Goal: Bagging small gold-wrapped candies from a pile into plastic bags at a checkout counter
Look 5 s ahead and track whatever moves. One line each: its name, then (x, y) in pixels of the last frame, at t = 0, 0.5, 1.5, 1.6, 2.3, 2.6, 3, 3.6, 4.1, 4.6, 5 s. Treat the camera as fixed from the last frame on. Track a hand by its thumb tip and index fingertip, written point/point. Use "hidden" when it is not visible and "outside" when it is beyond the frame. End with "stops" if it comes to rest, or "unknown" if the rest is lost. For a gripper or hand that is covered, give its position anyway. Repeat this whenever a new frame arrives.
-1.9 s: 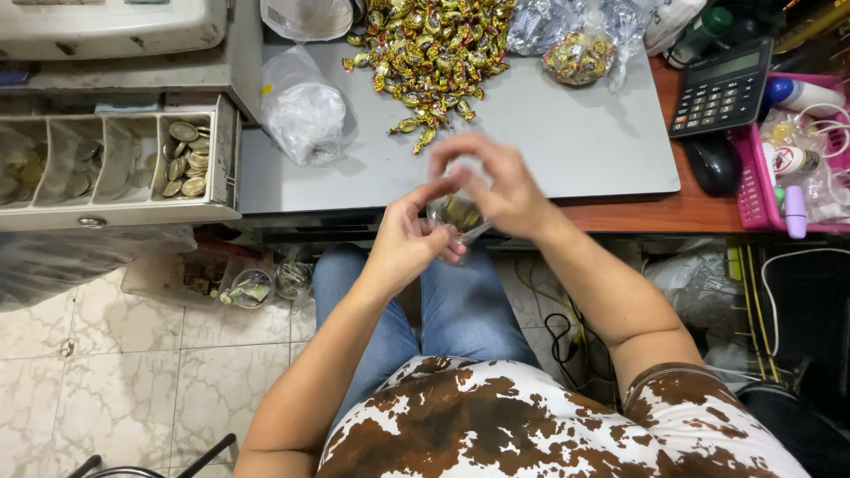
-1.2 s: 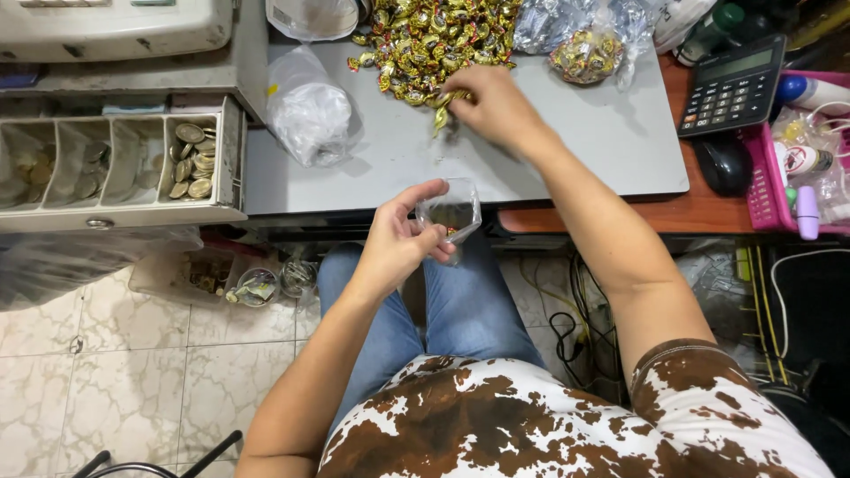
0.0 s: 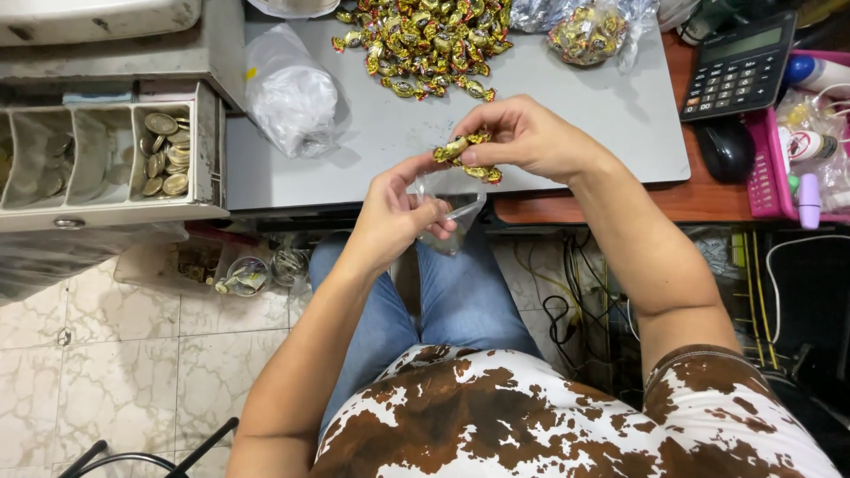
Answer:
clear plastic candy bag: (450, 215) (450, 211) (445, 202) (448, 202) (434, 224) (425, 232) (413, 242) (463, 196) (523, 160) (500, 162) (521, 142)
gold-wrapped candy: (474, 88) (474, 88) (508, 71) (496, 88) hidden hidden hidden hidden hidden hidden hidden
left hand: (442, 208)/(444, 162) (440, 210)/(441, 163) (438, 221)/(436, 169) (440, 217)/(439, 168) (410, 218)/(426, 208) (391, 235)/(447, 247) (413, 253)/(419, 267) (465, 225)/(471, 232) (536, 133)/(572, 108) (530, 130)/(524, 138) (571, 139)/(551, 106)
right hand: (460, 160)/(452, 145) (463, 176)/(448, 163) (508, 86)/(504, 75) (502, 107)/(505, 92) (448, 230)/(423, 172) (404, 264)/(422, 270) (497, 263)/(471, 270) (505, 252)/(488, 255) (550, 110)/(583, 97) (537, 122)/(542, 115) (565, 116)/(554, 114)

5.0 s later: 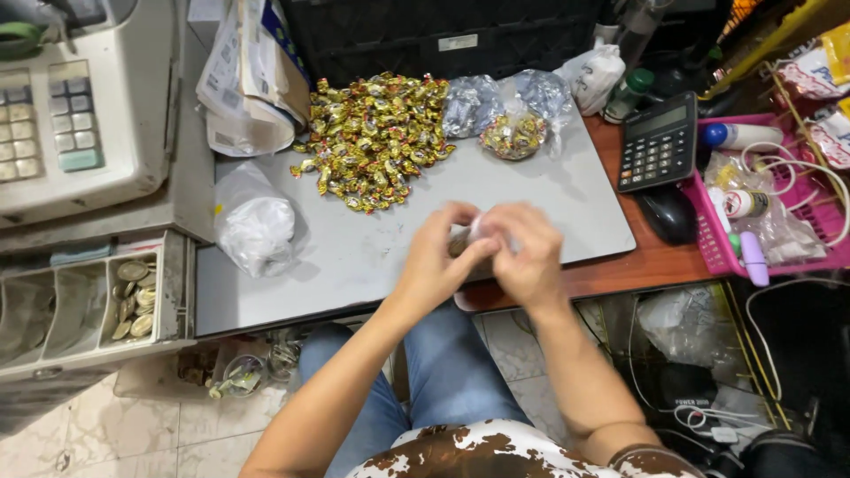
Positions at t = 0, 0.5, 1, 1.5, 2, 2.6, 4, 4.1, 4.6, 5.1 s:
clear plastic candy bag: (467, 243) (459, 178) stops
clear plastic candy bag: hidden hidden hidden hidden hidden hidden (405, 379) (402, 379) (404, 355) (371, 363)
pack of empty plastic bags: (255, 224) (255, 224) (254, 223) (260, 236) (253, 241) (316, 293) (197, 321) stops
left hand: (500, 245)/(481, 216) (408, 273)/(403, 268) (265, 262)/(263, 239) (289, 264)/(249, 233) (284, 259)/(272, 237) (360, 339)/(319, 281) (394, 330)/(353, 297) (411, 336)/(372, 311) (367, 329)/(363, 310) (346, 345)/(373, 340)
right hand: (492, 225)/(479, 227) (448, 169)/(442, 159) (268, 261)/(266, 259) (265, 264)/(266, 251) (264, 287)/(272, 287) (355, 259)/(358, 261) (404, 331)/(440, 305) (388, 372)/(410, 336) (422, 161)/(424, 156) (382, 146)/(380, 143)

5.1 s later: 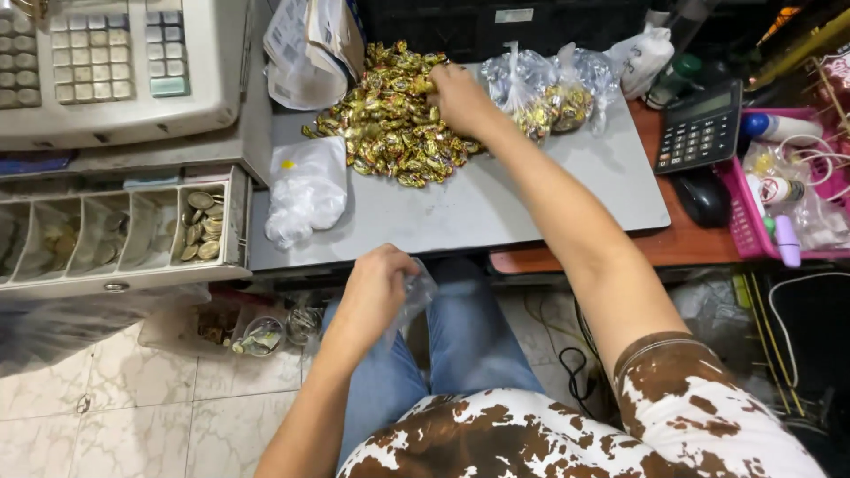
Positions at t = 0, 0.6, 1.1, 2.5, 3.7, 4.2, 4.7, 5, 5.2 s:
clear plastic candy bag: (413, 295) (410, 191) (437, 192) (418, 139) (412, 134) (405, 144) (398, 134) (393, 129) (395, 139)
handful of gold-wrapped candies: (426, 86) (457, 65) (425, 99) (483, 13) (427, 31) (401, 48) hidden hidden hidden
left hand: (391, 275)/(416, 274) (382, 138)/(409, 129) (425, 137)/(425, 80) (412, 107)/(392, 55) (416, 95)/(391, 42) (403, 100)/(398, 58) (399, 87)/(388, 34) (386, 87)/(363, 34) (398, 106)/(375, 46)
right hand: (433, 98)/(431, 96) (439, 79)/(439, 61) (418, 98)/(404, 96) (477, 17)/(480, 24) (393, 20)/(393, 38) (380, 57)/(382, 55) (429, 129)/(440, 115) (458, 101)/(451, 77) (445, 30)/(441, 32)

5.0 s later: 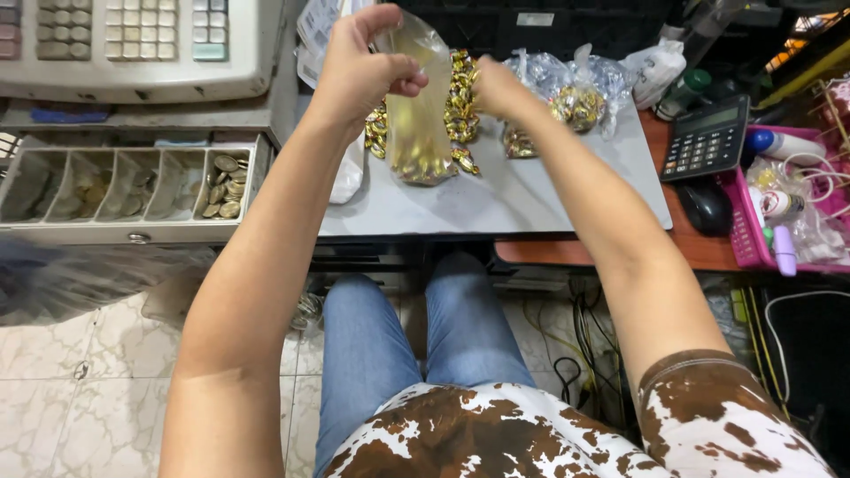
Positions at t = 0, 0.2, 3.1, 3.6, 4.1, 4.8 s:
clear plastic candy bag: (420, 109) (420, 119) (332, 104) (414, 111) (423, 115) (426, 101)
handful of gold-wrapped candies: hidden (484, 24) (403, 5) (422, 7) hidden hidden
left hand: (419, 67)/(401, 17) (427, 86)/(410, 30) (345, 67)/outside (416, 60)/(418, 16) (425, 57)/(414, 34) (426, 66)/(398, 8)
right hand: (480, 94)/(475, 72) (477, 20)/(472, 22) outside (414, 32)/(399, 10) unknown

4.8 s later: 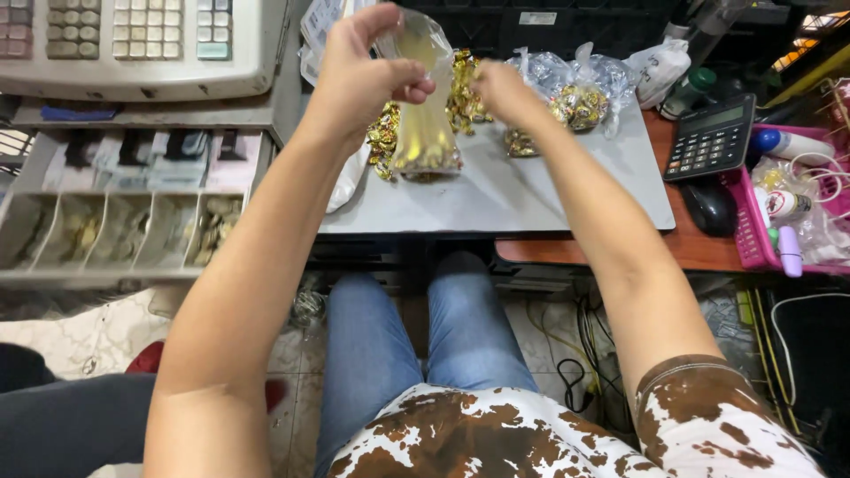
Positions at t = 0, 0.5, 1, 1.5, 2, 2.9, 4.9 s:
clear plastic candy bag: (424, 106) (438, 119) (428, 126) (430, 121) (423, 112) (428, 115) (430, 119)
handful of gold-wrapped candies: hidden (459, 27) (425, 35) (414, 19) hidden hidden hidden
handful of gold-wrapped candies: hidden hidden hidden hidden hidden (443, 14) (487, 13)
left hand: (424, 72)/(397, 15) (455, 77)/(445, 30) (436, 78)/(436, 32) (425, 83)/(428, 45) (410, 84)/(396, 36) (427, 85)/(409, 34) (434, 99)/(439, 43)
right hand: (470, 82)/(474, 97) outside/(452, 18) (415, 10)/(407, 23) (416, 41)/(414, 48) unknown

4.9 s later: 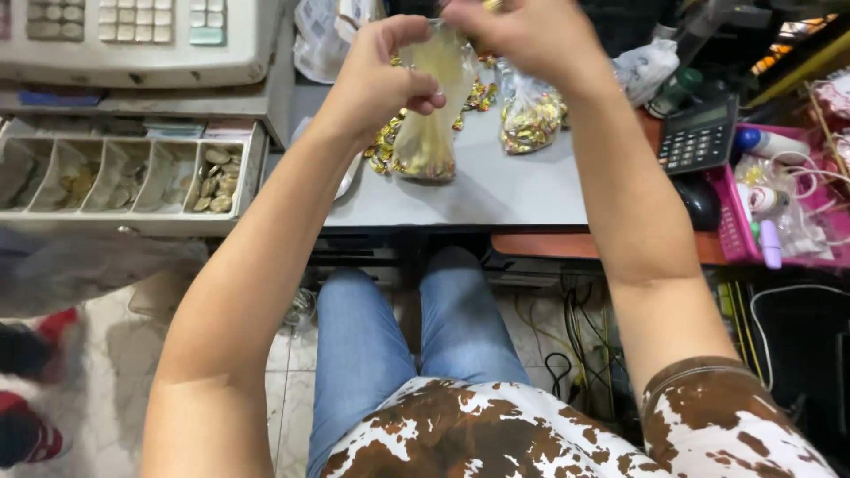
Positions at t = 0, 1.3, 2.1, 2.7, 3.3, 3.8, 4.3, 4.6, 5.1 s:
clear plastic candy bag: (429, 112) (382, 228) (458, 307) (460, 287) (465, 264) (554, 237) (519, 148) stops
pack of empty plastic bags: (343, 173) (343, 173) (343, 173) (343, 173) (343, 173) (343, 173) (343, 173) (288, 179) (281, 166)
left hand: (434, 91)/(439, 35) (418, 222)/(434, 237) (460, 285)/(465, 284) (450, 280)/(461, 269) (472, 273)/(463, 262) (556, 226)/(555, 220) (395, 220)/(393, 206) (351, 229)/(340, 206) (358, 210)/(329, 173)
right hand: (438, 20)/(438, 14) (492, 281)/(497, 308) (472, 284)/(466, 282) (461, 288)/(476, 266) (478, 264)/(478, 252) (607, 147)/(593, 154) (368, 147)/(361, 137) (275, 172)/(293, 169) (274, 122)/(286, 137)

